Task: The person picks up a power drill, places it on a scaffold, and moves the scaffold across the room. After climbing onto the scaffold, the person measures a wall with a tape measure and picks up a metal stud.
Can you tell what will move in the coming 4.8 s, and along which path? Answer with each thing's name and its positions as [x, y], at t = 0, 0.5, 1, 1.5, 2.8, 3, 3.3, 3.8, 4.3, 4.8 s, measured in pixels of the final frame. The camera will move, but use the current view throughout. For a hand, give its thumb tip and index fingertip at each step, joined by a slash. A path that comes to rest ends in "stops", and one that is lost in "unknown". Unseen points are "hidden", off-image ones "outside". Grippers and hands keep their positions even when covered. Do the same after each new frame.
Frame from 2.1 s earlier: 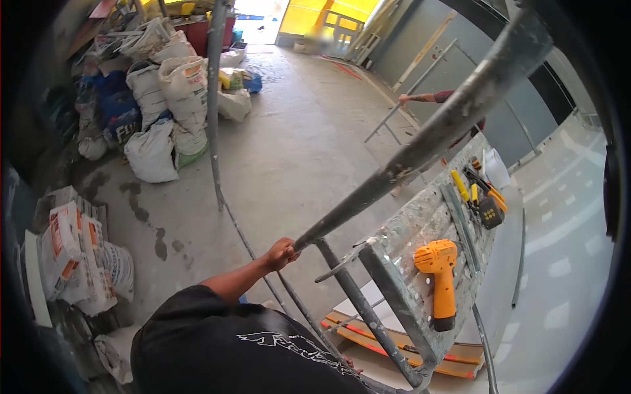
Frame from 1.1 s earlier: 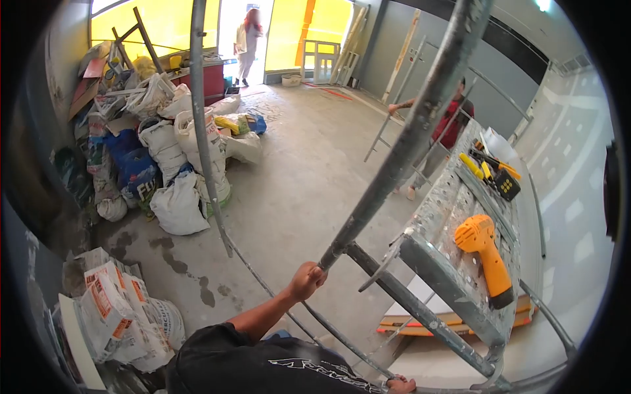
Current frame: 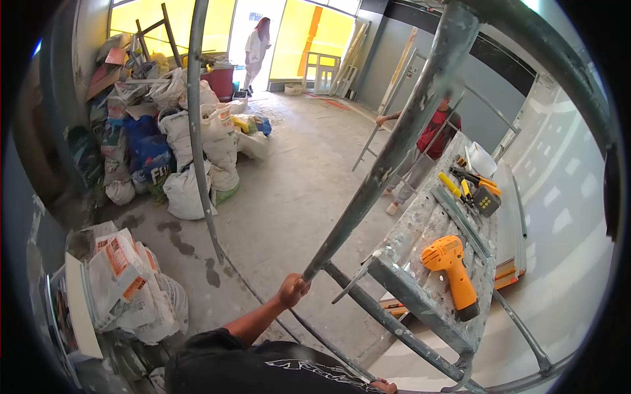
gray metal scaffold with platform: [409, 222] [413, 219] [409, 227] [427, 226] [425, 233] [428, 232] [427, 228] [427, 230] [418, 231] [418, 229]
left hand: [302, 282]/[300, 293] [305, 280]/[304, 289] [305, 282]/[303, 291] [311, 287]/[307, 291] stops
right hand: [388, 374]/[382, 375] [389, 368]/[383, 369] [388, 375]/[383, 376] [375, 370]/[362, 369] [369, 373]/[359, 372] stops

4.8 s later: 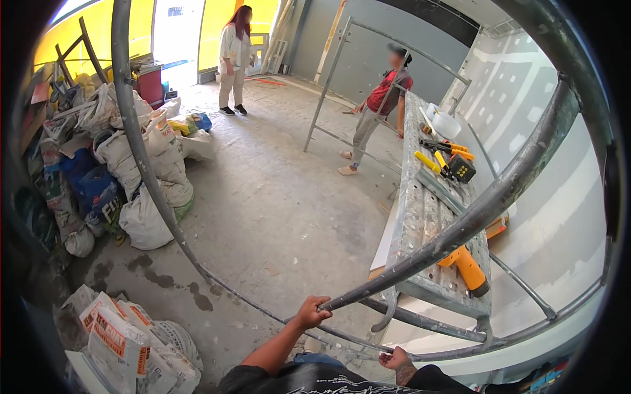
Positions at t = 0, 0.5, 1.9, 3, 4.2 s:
gray metal scaffold with platform: [406, 212] [408, 212] [426, 217] [454, 242] [453, 261]

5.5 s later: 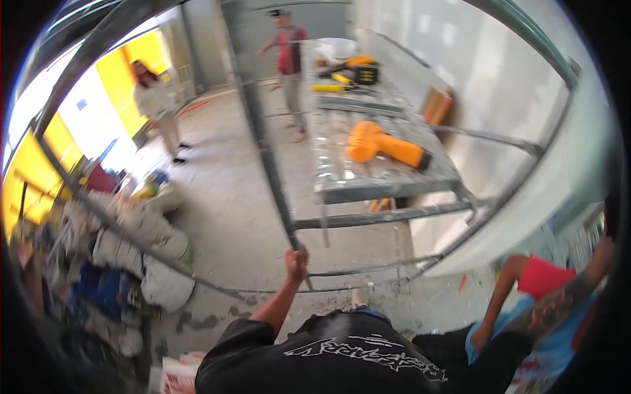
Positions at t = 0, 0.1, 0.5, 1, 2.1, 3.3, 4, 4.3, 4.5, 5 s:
gray metal scaffold with platform: [330, 138] [326, 138] [317, 138] [338, 128] [350, 125] stops
left hand: [296, 252]/[301, 261] [298, 253]/[304, 260] [296, 253]/[303, 260] [296, 254]/[304, 256] [285, 260]/[297, 259] [284, 262]/[287, 259] stops

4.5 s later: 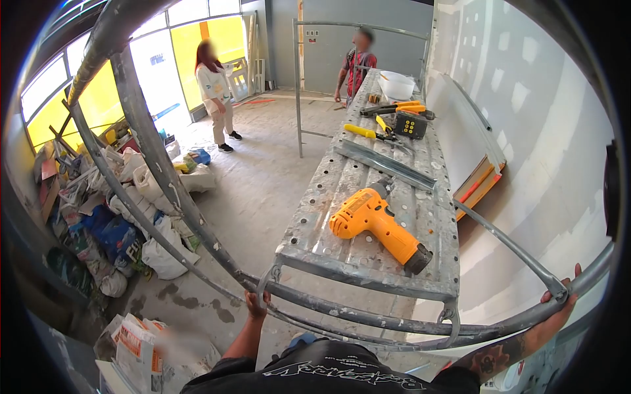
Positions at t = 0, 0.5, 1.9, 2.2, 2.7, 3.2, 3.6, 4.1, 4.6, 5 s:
gray metal scaffold with platform: [340, 187] [343, 186] [291, 187] [318, 189] [318, 193] [337, 226] [340, 224] [345, 212] [327, 251] [342, 220]
left hand: [249, 293]/[260, 289] [247, 292]/[260, 291] [254, 295]/[264, 299] [253, 296]/[263, 300] [251, 296]/[261, 299] [249, 293]/[268, 296] [248, 294]/[265, 297] [247, 294]/[266, 297] [250, 291]/[266, 298] [248, 283]/[252, 278]
right hand: [580, 293]/[580, 268] [579, 294]/[579, 269] [518, 322]/[542, 294] [499, 327]/[523, 298] [443, 302]/[463, 283] [426, 298]/[446, 292] [438, 377]/[443, 368] [505, 356]/[509, 338] [477, 346]/[466, 325] [477, 344]/[468, 328]

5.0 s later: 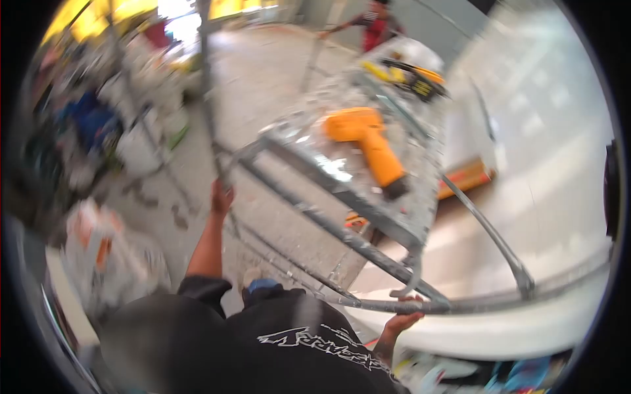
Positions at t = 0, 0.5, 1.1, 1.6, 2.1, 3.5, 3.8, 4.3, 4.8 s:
gray metal scaffold with platform: [330, 138] [346, 136] [359, 135] [343, 122] [333, 120] [333, 133] [330, 127] [317, 118] [316, 121]

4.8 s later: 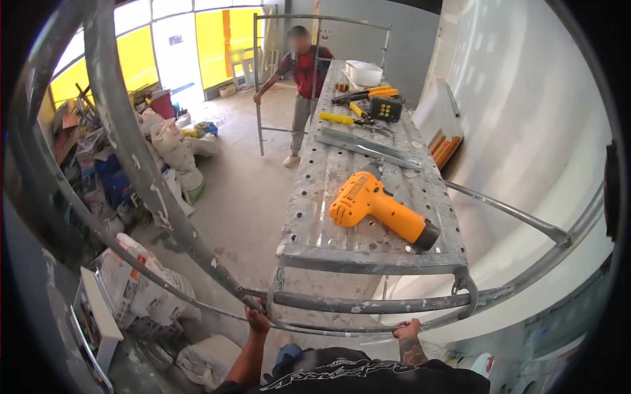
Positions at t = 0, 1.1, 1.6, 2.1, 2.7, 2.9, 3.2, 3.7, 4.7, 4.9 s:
gray metal scaffold with platform: [330, 172] hidden hidden [326, 172] [327, 186] [325, 186] [323, 188] [327, 192] [282, 309] [276, 315]

